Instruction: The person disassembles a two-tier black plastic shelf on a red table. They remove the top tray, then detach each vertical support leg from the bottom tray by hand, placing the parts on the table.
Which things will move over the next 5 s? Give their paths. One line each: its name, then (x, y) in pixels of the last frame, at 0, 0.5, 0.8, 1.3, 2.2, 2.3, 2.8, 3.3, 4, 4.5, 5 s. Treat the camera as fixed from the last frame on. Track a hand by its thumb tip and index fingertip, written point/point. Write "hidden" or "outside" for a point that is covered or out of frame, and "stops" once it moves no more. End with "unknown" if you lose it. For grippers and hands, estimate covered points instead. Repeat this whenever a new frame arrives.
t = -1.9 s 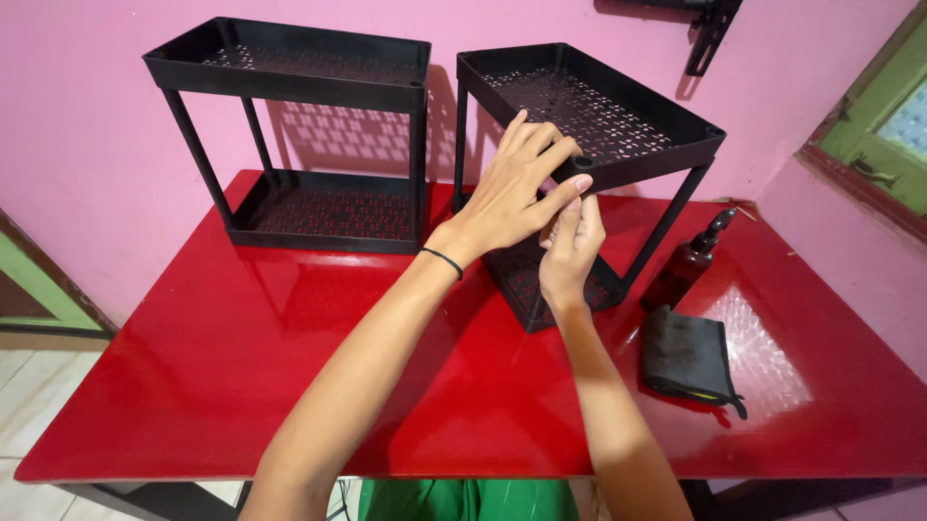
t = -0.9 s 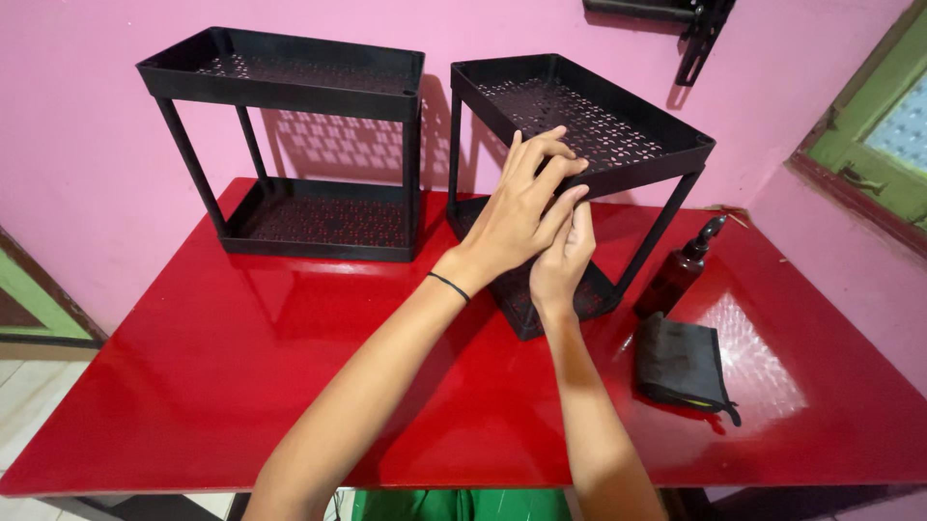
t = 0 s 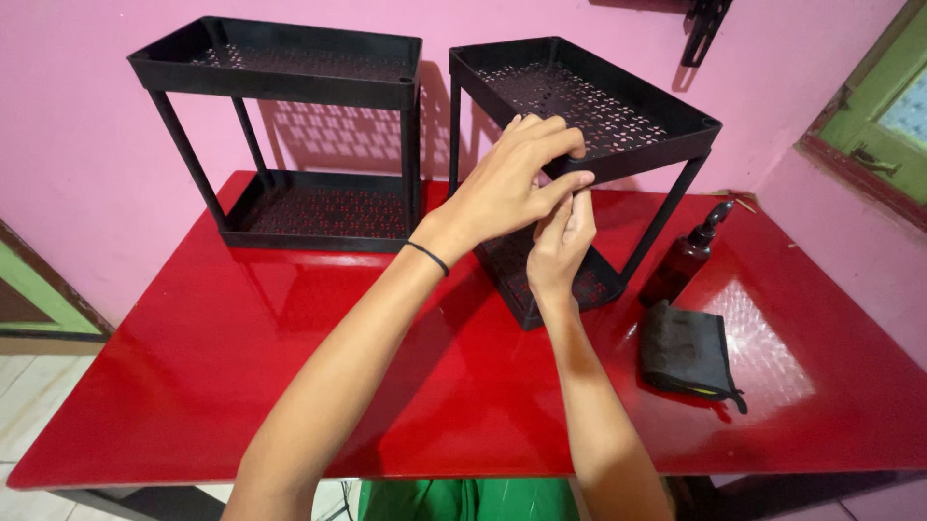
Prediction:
black perforated plastic tray: (579, 106) (580, 108) (579, 108) (573, 103) (579, 104) (575, 104) (583, 108) (584, 107) (590, 100) (593, 94) (591, 88)
black plastic tray with four legs: (539, 275) (537, 277) (534, 274) (532, 268) (530, 261) (534, 260) (552, 260) (555, 261) (567, 252) stops
left hand: (588, 181)/(568, 162) (588, 180)/(569, 160) (585, 180)/(569, 160) (583, 175)/(565, 159) (587, 195)/(618, 147) (605, 197)/(633, 149) (653, 193)/(666, 151) (635, 191)/(712, 155) (651, 202)/(715, 144) (650, 183)/(708, 140) (652, 182)/(711, 144)
right hand: (566, 191)/(549, 177) (567, 191)/(559, 166) (564, 191)/(565, 159) (562, 190)/(563, 158) (591, 200)/(577, 176) (611, 201)/(589, 188) (665, 199)/(645, 198) (661, 198)/(648, 196) (669, 196)/(651, 195) (672, 195)/(655, 194) (677, 191)/(655, 198)

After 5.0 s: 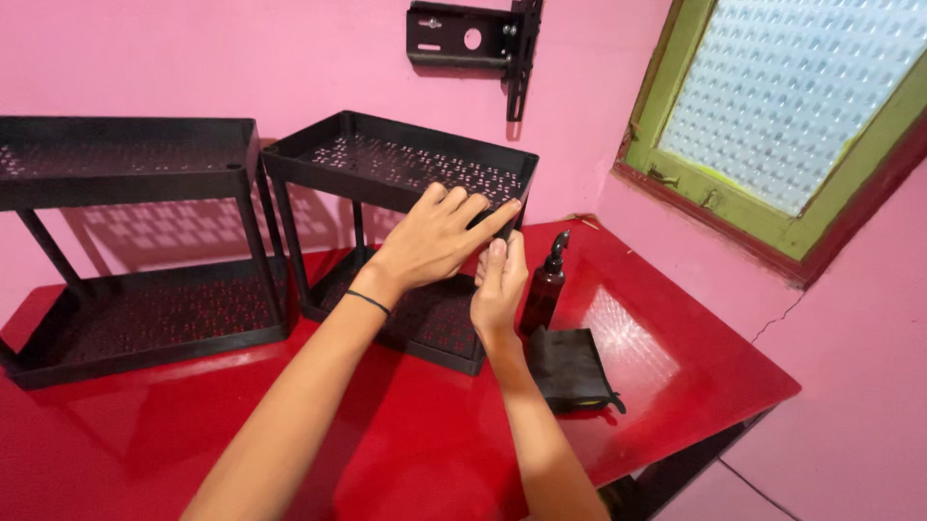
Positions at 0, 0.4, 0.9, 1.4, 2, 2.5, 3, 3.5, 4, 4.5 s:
black perforated plastic tray: (403, 164) (401, 167) (401, 167) (397, 168) (397, 179) (397, 172) (402, 180) (405, 176) (403, 164) (418, 176)
black plastic tray with four legs: (417, 311) (412, 314) (412, 315) (408, 317) (409, 332) (413, 330) (407, 333) (406, 321) (396, 302) (412, 316)
left hand: (477, 236)/(512, 198) (478, 237)/(510, 196) (476, 236)/(504, 195) (478, 236)/(509, 197) (469, 240)/(502, 202) (471, 221)/(501, 182) (394, 218)/(381, 161) (314, 255)/(265, 221) (306, 292)/(290, 262) (403, 344)/(393, 302)
right hand: (501, 239)/(487, 247) (498, 239)/(488, 251) (498, 238)/(485, 245) (500, 237)/(483, 229) (496, 241)/(475, 253) (500, 241)/(483, 267) (477, 237)/(476, 237) (492, 239)/(489, 232) (498, 219)/(523, 191) (430, 262)/(414, 244)

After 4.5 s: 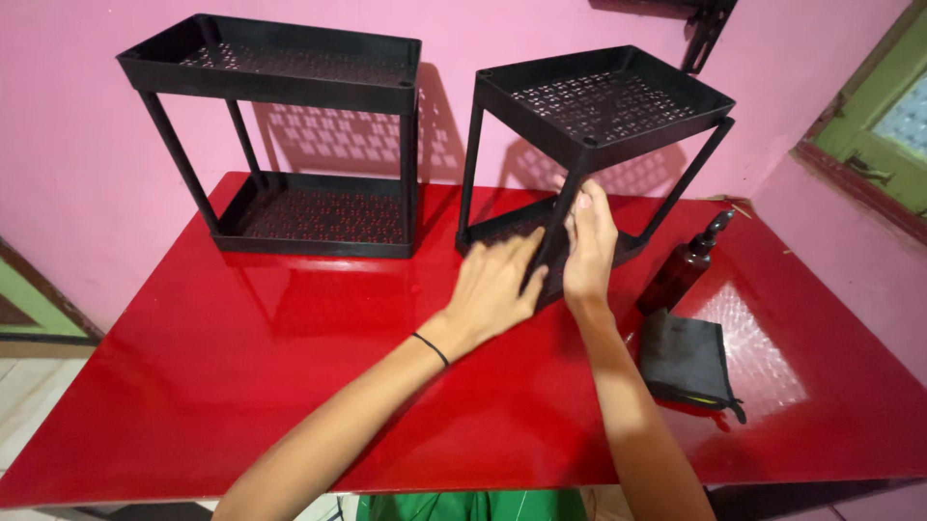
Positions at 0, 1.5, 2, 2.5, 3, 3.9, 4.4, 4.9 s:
black perforated plastic tray: (601, 101) (562, 98) (559, 96) (553, 99) (553, 100) (662, 29) (535, 73) (448, 178)
black plastic tray with four legs: (553, 249) (516, 261) (519, 272) (514, 272) (515, 272) (517, 258) (518, 263) (561, 250)
left hand: (540, 274)/(539, 230) (590, 180)/(610, 154) (608, 176)/(607, 158) (613, 174)/(606, 161) (619, 172)/(606, 165) (680, 32)/(671, 26) (552, 158)/(538, 153) (467, 321)/(450, 320)
right hand: (586, 198)/(571, 178) (593, 185)/(569, 195) (594, 185)/(574, 172) (597, 183)/(574, 169) (598, 186)/(577, 165) (596, 171)/(571, 194) (605, 168)/(595, 168) (670, 184)/(648, 197)

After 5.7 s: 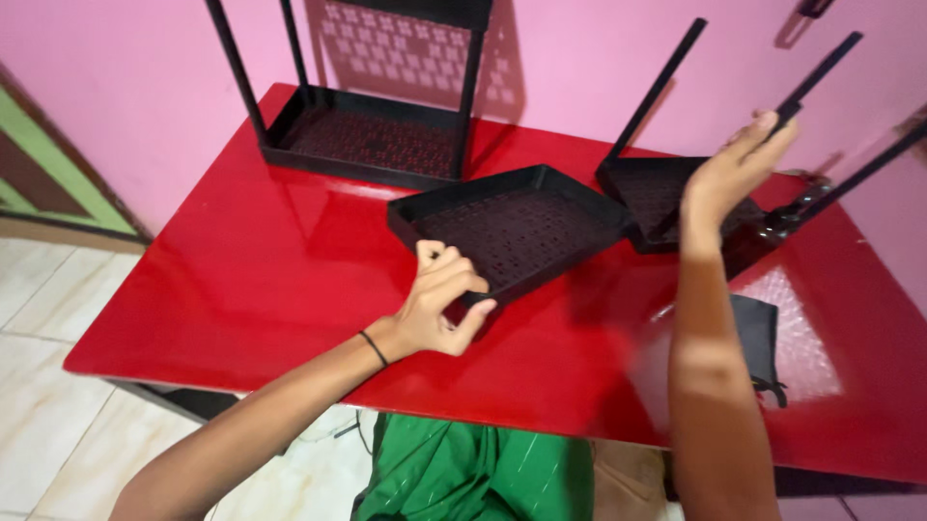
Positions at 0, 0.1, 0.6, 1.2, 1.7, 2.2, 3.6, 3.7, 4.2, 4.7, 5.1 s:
black perforated plastic tray: (510, 229) (513, 238) (521, 244) (507, 230) (518, 218) (516, 214) (529, 182) (534, 190) (526, 188) (562, 208) (560, 178)
black plastic tray with four legs: (669, 200) (664, 203) (666, 202) (675, 188) (689, 181) (689, 191) (681, 189) (683, 193) (702, 174) (707, 173) (693, 168)
left hand: (488, 304)/(476, 296) (490, 319)/(479, 309) (489, 348)/(474, 331) (483, 346)/(506, 331) (478, 323)/(488, 295) (517, 313)/(515, 302) (509, 257)/(508, 245) (520, 253)/(497, 247) (554, 277)/(538, 245) (546, 300)/(511, 275) (517, 223)/(511, 200)
right hand: (768, 118)/(751, 119) (763, 123)/(747, 124) (721, 142)/(694, 161) (658, 198)/(693, 188) (656, 196)/(686, 185) (666, 202)/(680, 188) (668, 200)/(681, 190) (692, 197)/(698, 196) (719, 192)/(720, 186) (714, 196)/(716, 187) (705, 197)/(710, 188)

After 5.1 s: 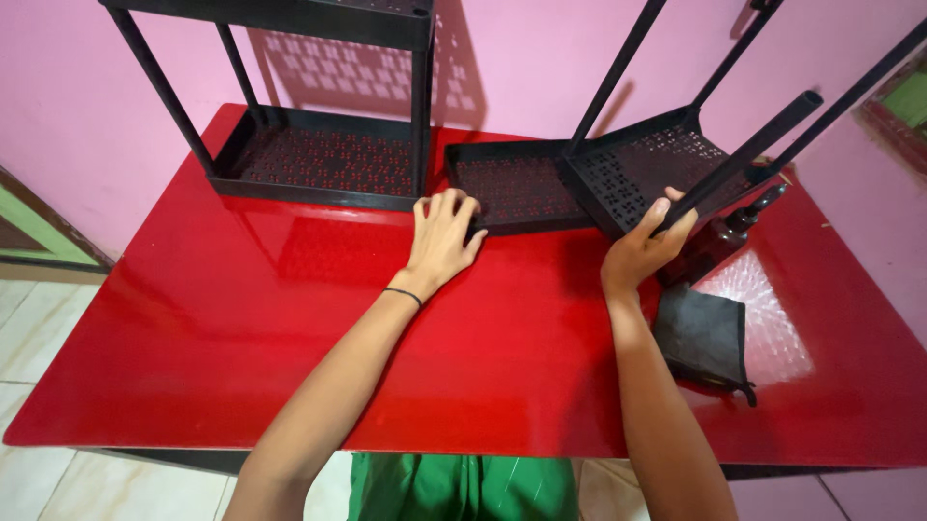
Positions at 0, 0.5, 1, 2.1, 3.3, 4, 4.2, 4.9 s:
black perforated plastic tray: (521, 188) (539, 164) stops
black plastic tray with four legs: (652, 174) (663, 174) (579, 191) (523, 257) (494, 277) stops
left hand: (482, 235)/(475, 212) (489, 199)/(485, 181) (480, 230)/(470, 198) (441, 312)/(425, 277) (424, 357)/(406, 305) (422, 360)/(420, 317) stops
right hand: (665, 202)/(669, 193) (654, 207)/(660, 197) (545, 227)/(561, 199) (435, 281)/(428, 254) (405, 294)/(403, 304) (390, 287)/(401, 320) (391, 275)/(405, 317) (401, 287)/(410, 309)

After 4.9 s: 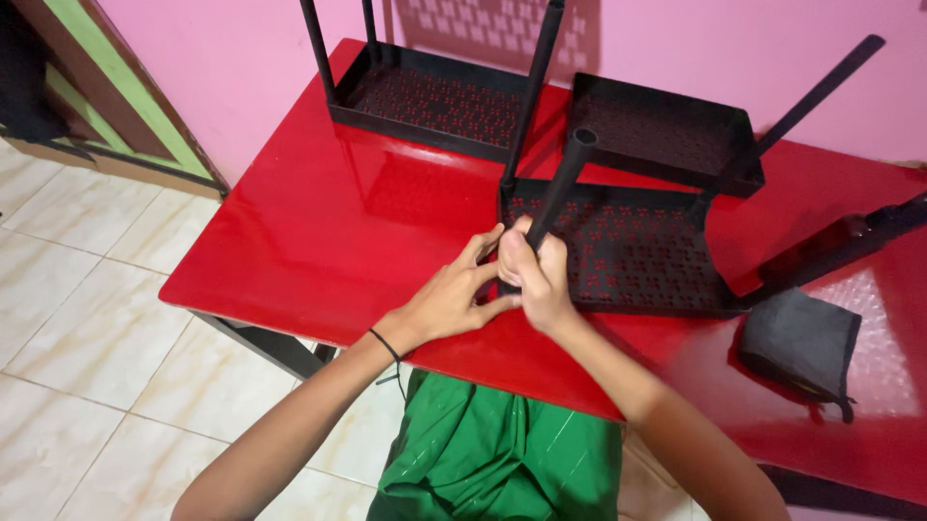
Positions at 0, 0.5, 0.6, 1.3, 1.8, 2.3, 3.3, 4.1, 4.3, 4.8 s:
left hand: (514, 308)/(517, 270) (509, 308)/(521, 280) (512, 308)/(518, 289) (510, 297)/(520, 263) (507, 295)/(511, 265) (515, 299)/(510, 280) (515, 294)/(513, 273) (513, 294)/(516, 262) stops
right hand: (513, 237)/(516, 261) (503, 239)/(512, 276) (502, 241)/(521, 280) (497, 231)/(523, 269) (500, 250)/(510, 245) (490, 247)/(533, 266) (499, 253)/(535, 262) (499, 246)/(538, 259) (498, 232)/(512, 251) (496, 234)/(526, 262)

